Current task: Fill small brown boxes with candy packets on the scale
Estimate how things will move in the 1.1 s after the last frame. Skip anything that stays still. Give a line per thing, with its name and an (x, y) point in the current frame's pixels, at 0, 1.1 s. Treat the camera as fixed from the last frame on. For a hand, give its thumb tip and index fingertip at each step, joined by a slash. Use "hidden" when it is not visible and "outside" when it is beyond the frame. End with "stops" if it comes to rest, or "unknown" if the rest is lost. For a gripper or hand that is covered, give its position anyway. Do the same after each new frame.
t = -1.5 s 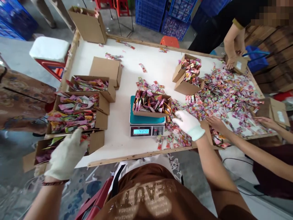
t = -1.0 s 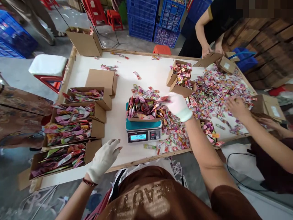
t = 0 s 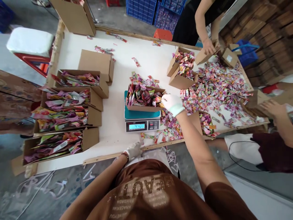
left hand: (145, 150)/(143, 144) (124, 152)/(123, 152)
right hand: (164, 99)/(162, 101) (150, 97)/(153, 94)

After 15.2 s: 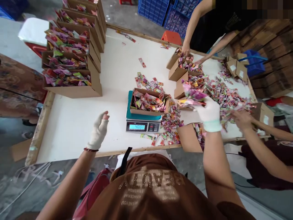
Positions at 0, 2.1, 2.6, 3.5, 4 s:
small brown box of candy packets: (149, 103) (66, 98) (68, 99) stops
small brown box of candy packets: (193, 137) (180, 112) (146, 105) (148, 102) (148, 102)
left hand: (104, 120)/(106, 116) (74, 94)/(70, 99) (98, 120)/(96, 117) (118, 134)/(118, 131) (136, 109)/(135, 105)
right hand: (190, 102)/(191, 96) (182, 123)/(182, 122) (149, 111)/(146, 104) (145, 102)/(144, 101) (146, 104)/(145, 104)

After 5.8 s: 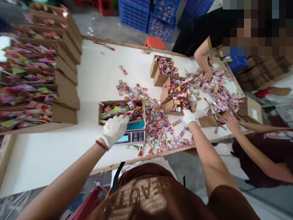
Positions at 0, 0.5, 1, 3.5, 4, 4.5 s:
small brown box of candy packets: (121, 114) (39, 148) (20, 143) (7, 153) stops
small brown box of candy packets: hidden (172, 112) (122, 114) (124, 115) stops
left hand: (133, 125)/(130, 120) (44, 150)/(38, 146) (29, 147)/(23, 152) (124, 108)/(124, 107) (122, 108)/(122, 108) (135, 106)/(133, 108)

